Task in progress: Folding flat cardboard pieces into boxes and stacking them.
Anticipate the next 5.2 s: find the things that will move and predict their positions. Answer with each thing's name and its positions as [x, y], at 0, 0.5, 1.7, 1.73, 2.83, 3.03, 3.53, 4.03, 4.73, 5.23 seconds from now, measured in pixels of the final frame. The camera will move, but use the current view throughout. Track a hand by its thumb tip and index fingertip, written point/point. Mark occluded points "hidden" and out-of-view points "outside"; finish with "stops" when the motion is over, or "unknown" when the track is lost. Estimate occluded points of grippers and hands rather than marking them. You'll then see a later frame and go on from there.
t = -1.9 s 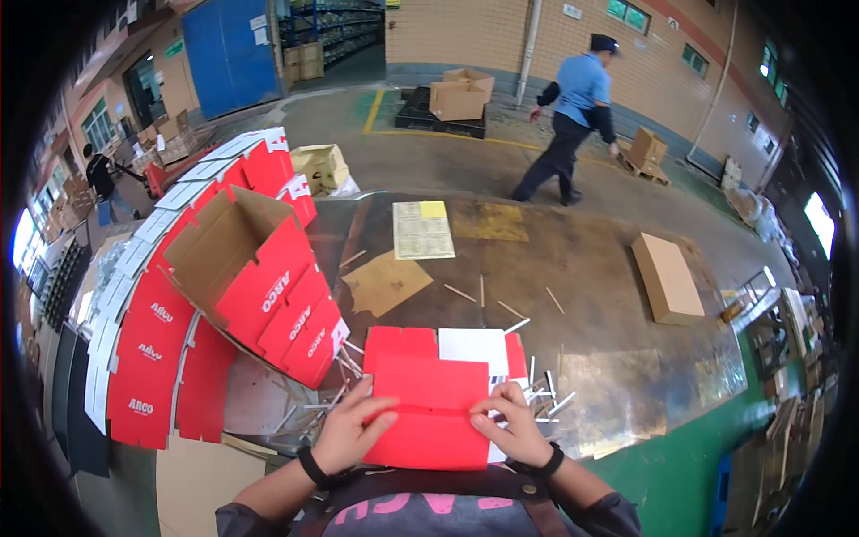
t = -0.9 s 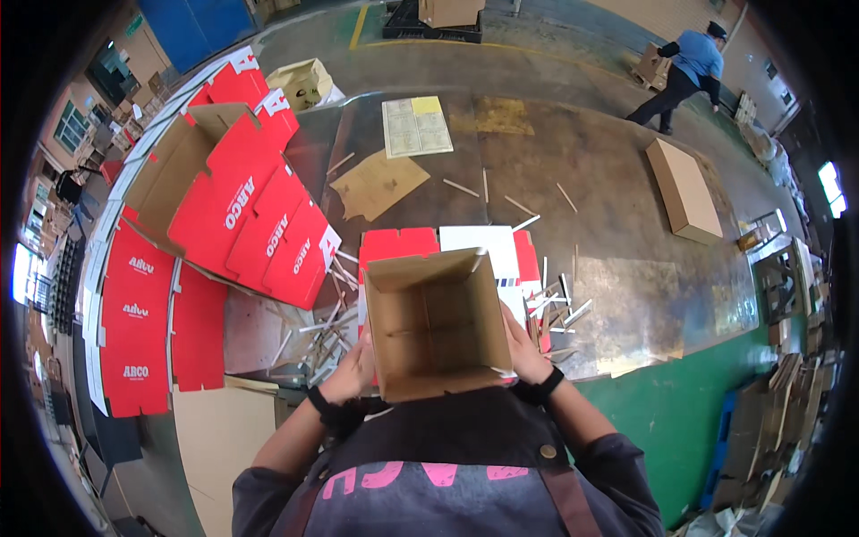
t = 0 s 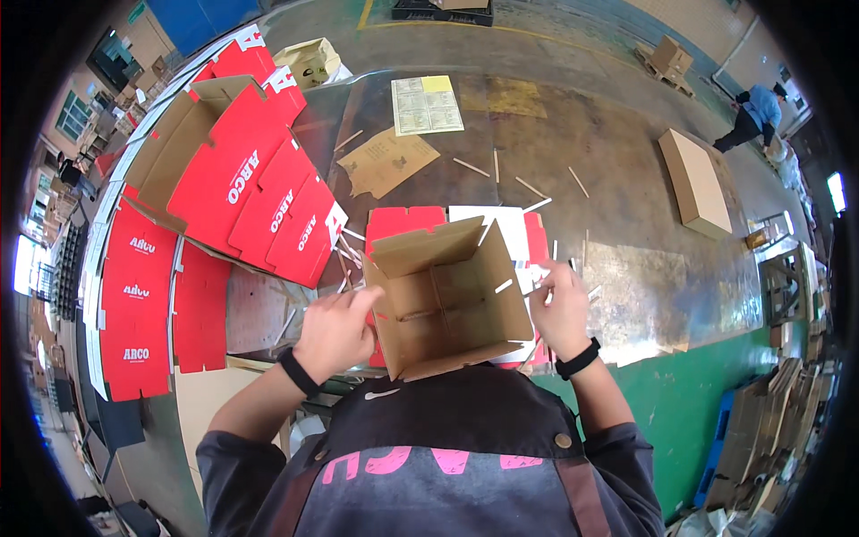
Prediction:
red and white ARCO cardboard box: [447, 298] [451, 269] [176, 137] stops
red and white ARCO cardboard box: [463, 216] [463, 216] [461, 283] [459, 281] [443, 264] [437, 272] [444, 298] [464, 288] [450, 294] [441, 311]
left hand: [364, 320]/[378, 292] [331, 320]/[320, 294] [391, 288]/[390, 284] [386, 286]/[385, 283] [346, 286]/[365, 285] [414, 271]/[382, 278] [343, 293]/[337, 274] [369, 374]/[406, 327] [462, 351]/[476, 301] [446, 358]/[477, 349]
right hand: [545, 296]/[537, 266] [519, 326]/[514, 314] [524, 277]/[535, 274] [523, 276]/[534, 273] [520, 307]/[537, 287] [458, 343]/[486, 327] [531, 263]/[549, 232] [539, 298]/[539, 279] [480, 286]/[464, 224] [451, 296]/[429, 243]

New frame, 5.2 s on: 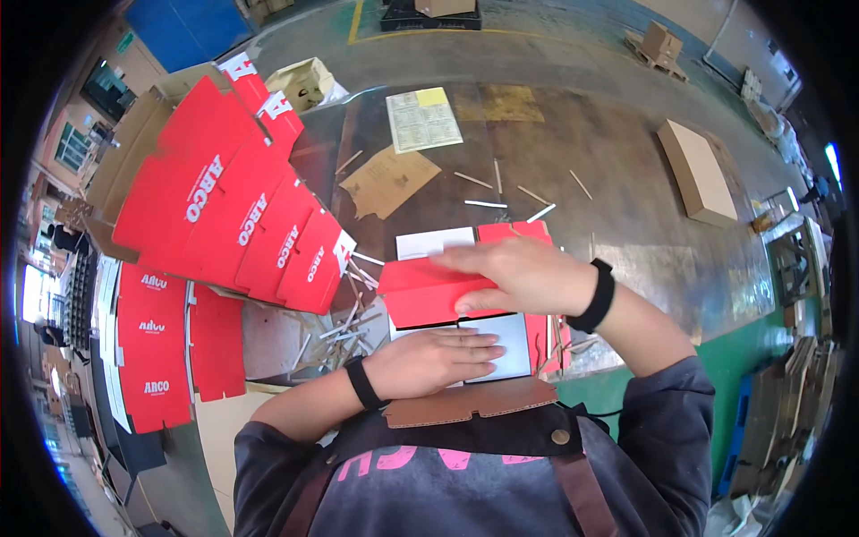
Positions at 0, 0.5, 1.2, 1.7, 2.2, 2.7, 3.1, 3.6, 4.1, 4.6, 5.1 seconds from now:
red and white ARCO cardboard box: [454, 329] [459, 326] [458, 321] [442, 323] [455, 308] [450, 307] [452, 307] hidden [98, 111] [128, 138] [128, 138]
red and white ARCO cardboard box: [490, 242] [490, 242] [490, 242] [490, 242] [490, 242] [490, 242] [490, 242] [490, 242] [490, 242] [490, 242] [475, 299]
left hand: [461, 377]/[491, 365] [408, 400]/[415, 377] [408, 322]/[399, 292] [378, 341]/[363, 299] [375, 334]/[381, 325] [379, 330]/[393, 311] [366, 352]/[365, 323] [117, 216]/[120, 212] [106, 246]/[108, 231] [378, 307]/[380, 307] [400, 295]/[391, 286]
right hand: [462, 317]/[438, 265] [519, 390]/[501, 357] [514, 307]/[530, 304] [524, 328]/[537, 285] [532, 322]/[525, 309] [536, 313]/[534, 279] [497, 367]/[486, 345] outside outside/[160, 1] [512, 224]/[519, 222] [537, 280]/[557, 280]

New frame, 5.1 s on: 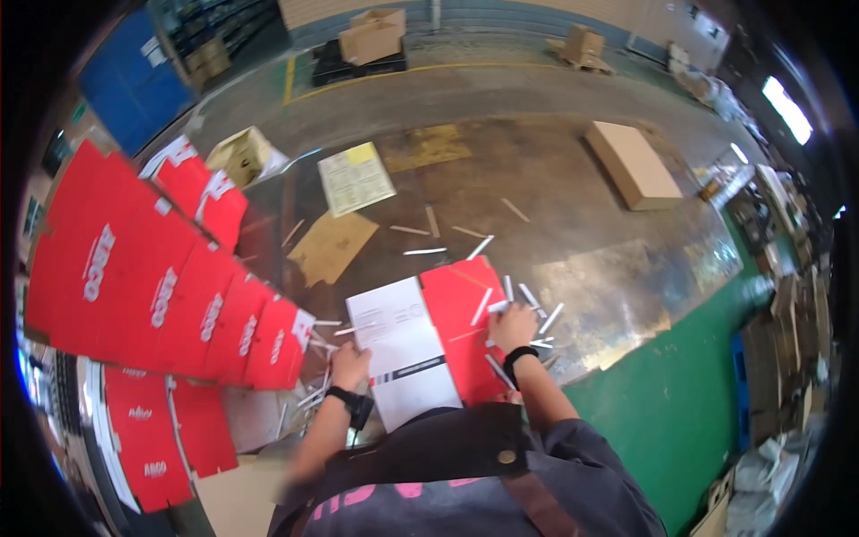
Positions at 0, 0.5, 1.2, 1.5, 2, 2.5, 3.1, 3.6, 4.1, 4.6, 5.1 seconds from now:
red and white ARCO cardboard box: [432, 342] [439, 337] [386, 310] [317, 330] [370, 269] [402, 295] [409, 315] [332, 423] [321, 415] [350, 414] [328, 451]
left hand: [367, 350]/[357, 344] [355, 327]/[361, 336] [355, 405]/[386, 379] [295, 367]/[307, 363] [242, 305]/[295, 270] [336, 331]/[332, 309] [296, 308]/[312, 283] [322, 385]/[331, 358] [372, 393]/[338, 390] [420, 368]/[395, 365] [383, 370]/[367, 352]
right hand: [491, 310]/[512, 305] [487, 278]/[503, 289] [440, 303]/[428, 254] [454, 303]/[468, 305] [515, 133]/[483, 170] [457, 215]/[484, 194] [486, 251]/[469, 176] [447, 358]/[447, 336] [420, 390]/[454, 367] [438, 373]/[458, 363] [147, 254]/[118, 172]

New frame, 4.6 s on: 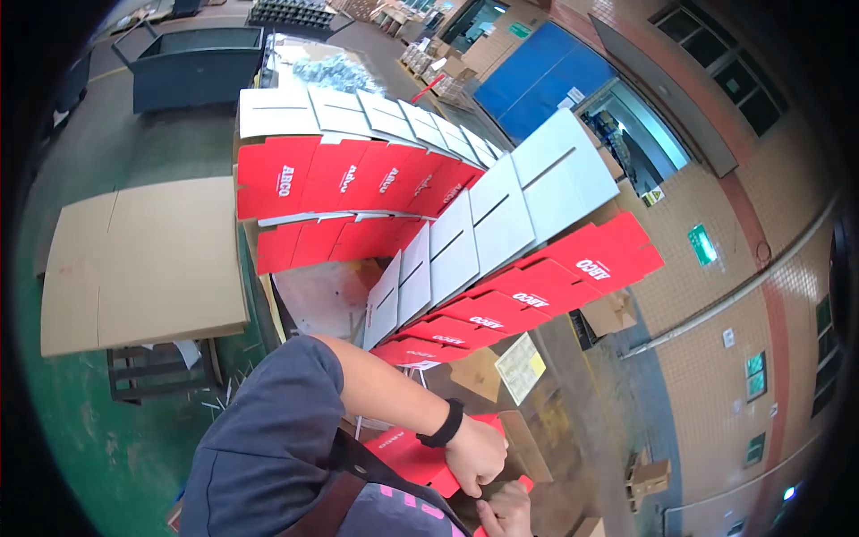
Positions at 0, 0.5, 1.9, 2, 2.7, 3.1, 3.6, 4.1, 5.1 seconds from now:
red and white ARCO cardboard box: [456, 463] [461, 474] [473, 477] [472, 477] [475, 500] [469, 484] [482, 492] [467, 484] [444, 482]
left hand: [471, 490]/[462, 470] [505, 480]/[512, 465] [464, 475]/[490, 457] [456, 480]/[473, 468] [508, 476]/[504, 458] [471, 446]/[481, 430] [425, 502]/[446, 485] [434, 485]/[449, 478] [420, 504]/[453, 504]
right hand: [478, 504]/[489, 514] [646, 384]/[671, 347] [507, 510]/[502, 510] [505, 510]/[500, 511] [515, 529]/[520, 527] [532, 529]/[562, 514] [504, 536]/[498, 517] [448, 508]/[468, 493] [518, 445]/[537, 419]

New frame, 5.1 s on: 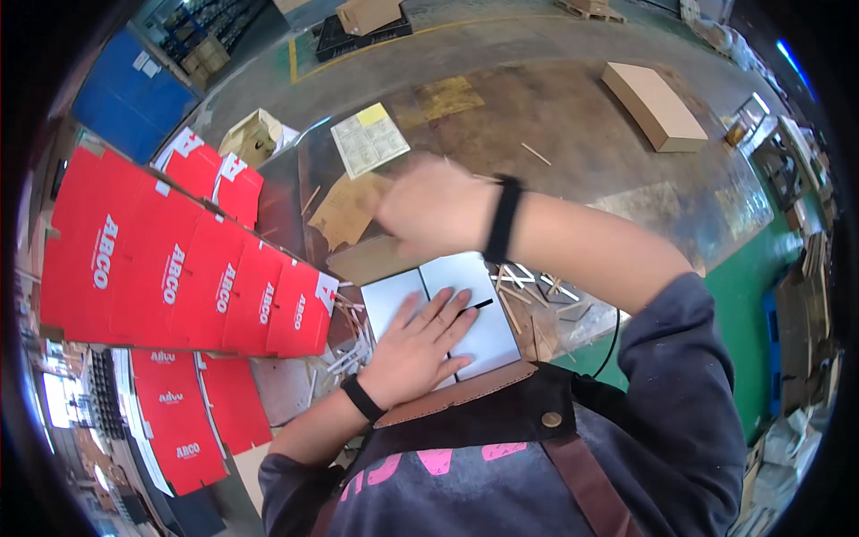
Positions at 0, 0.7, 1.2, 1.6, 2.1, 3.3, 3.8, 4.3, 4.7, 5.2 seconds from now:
red and white ARCO cardboard box: [440, 325] [446, 327] [441, 322] [446, 312] [438, 279] [455, 282] [387, 284] [428, 97] [383, 58] hidden
left hand: [464, 360]/[476, 317] [385, 378]/[422, 373] [402, 385]/[389, 356] [401, 319]/[392, 299] [369, 338]/[333, 299] [372, 316]/[379, 312] [337, 305]/[339, 302] [259, 296]/[259, 274] [288, 240]/[260, 191] [157, 333]/[116, 288]
right hand: [398, 225]/[363, 195] [459, 359]/[414, 306] [500, 362]/[482, 331] [481, 287]/[490, 278] [508, 277]/[513, 233] [511, 291]/[483, 287] [463, 274]/[454, 271] [432, 47]/[441, 43] outside unknown

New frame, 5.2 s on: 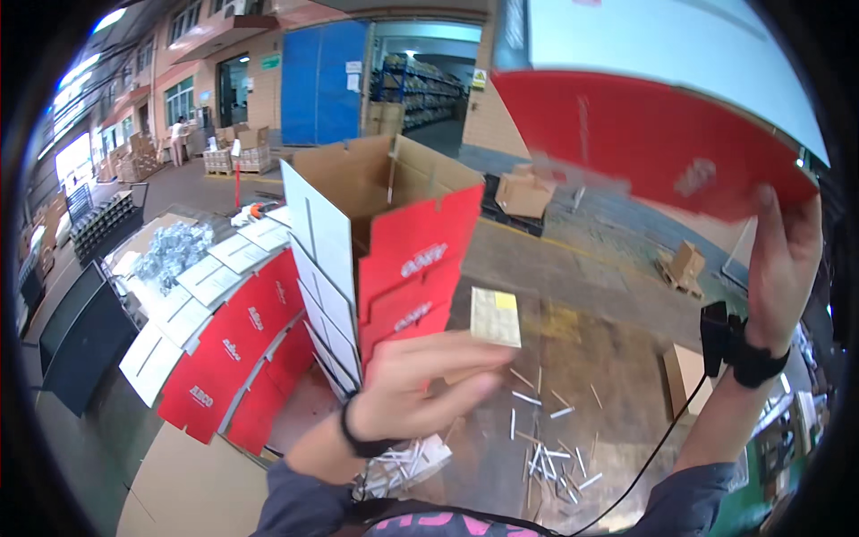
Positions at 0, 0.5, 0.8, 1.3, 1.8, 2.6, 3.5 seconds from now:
red and white ARCO cardboard box: [389, 313] [389, 313] [389, 313] [389, 313] [389, 313] [374, 252] [93, 114]
red and white ARCO cardboard box: [383, 228] [383, 228] [383, 228] [383, 228] [383, 228] [357, 165] [129, 36]
red and white ARCO cardboard box: [658, 101] [433, 122] [381, 175] [335, 161] [335, 161] [363, 56] hidden
stack of nested red and white ARCO boxes: [346, 365] [346, 365] [346, 365] [346, 365] [346, 365] [366, 351] [97, 222]
left hand: [475, 364]/[488, 321] [313, 229]/[290, 195] [299, 229]/[276, 190] [339, 432]/[336, 411] [352, 415]/[314, 368] [288, 304]/[327, 295] unknown
right hand: [753, 193]/[756, 152] [542, 80]/[522, 50] [394, 119]/[355, 88] [573, 495]/[590, 485] [528, 414]/[521, 385] [453, 256]/[427, 239] [162, 58]/[138, 86]

